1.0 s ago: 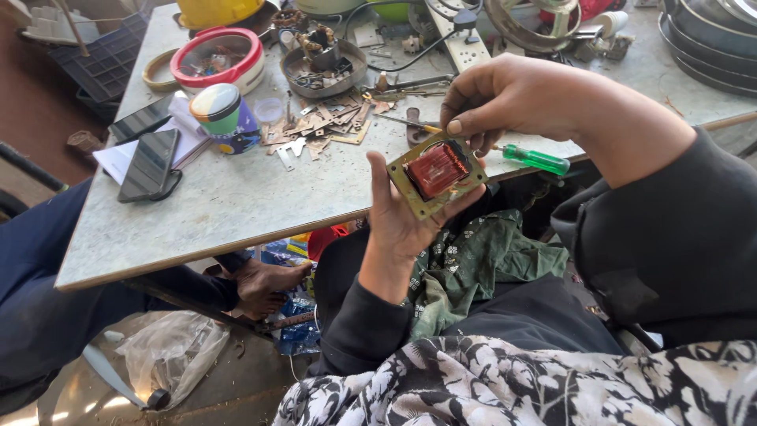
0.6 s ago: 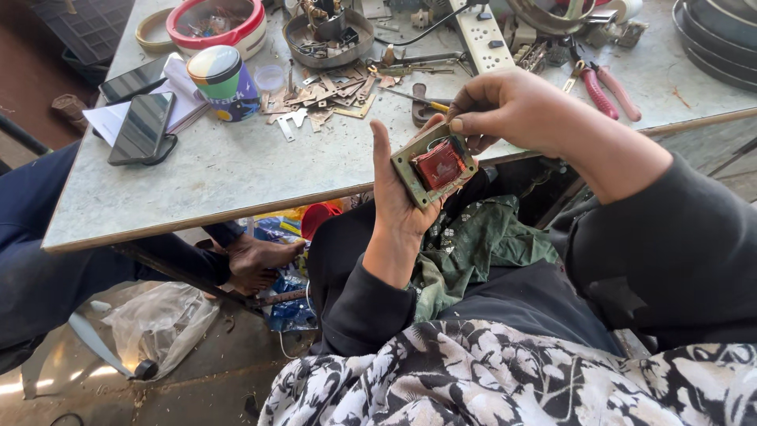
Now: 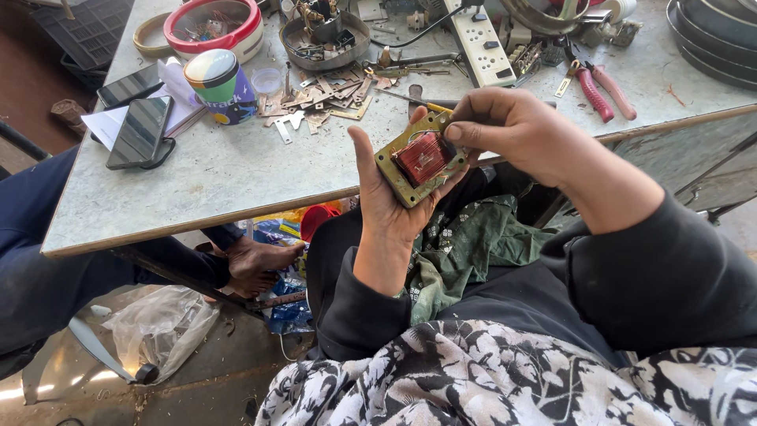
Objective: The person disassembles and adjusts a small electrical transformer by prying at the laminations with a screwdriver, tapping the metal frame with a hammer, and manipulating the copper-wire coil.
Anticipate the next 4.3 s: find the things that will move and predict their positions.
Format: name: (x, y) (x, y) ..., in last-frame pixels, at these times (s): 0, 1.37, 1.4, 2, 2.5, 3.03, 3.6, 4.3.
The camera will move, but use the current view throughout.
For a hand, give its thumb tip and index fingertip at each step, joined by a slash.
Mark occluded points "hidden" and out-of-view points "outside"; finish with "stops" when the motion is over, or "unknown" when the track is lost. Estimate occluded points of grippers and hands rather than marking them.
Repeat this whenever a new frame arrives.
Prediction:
small transformer with copper coil: (422, 159) (477, 189) (476, 188) (486, 204) (496, 204) (502, 213) stops
left hand: (345, 132)/(424, 114) (407, 158)/(497, 161) (405, 159)/(493, 161) (436, 171)/(484, 169) (457, 181)/(487, 164) (471, 187)/(495, 165) (432, 181)/(490, 171) (453, 185)/(488, 172)
right hand: (452, 131)/(445, 128) (517, 223)/(519, 175) (517, 223)/(518, 175) (512, 228)/(526, 209) (508, 255)/(501, 188) (499, 253)/(505, 212) (528, 246)/(566, 194) (542, 220)/(536, 204)

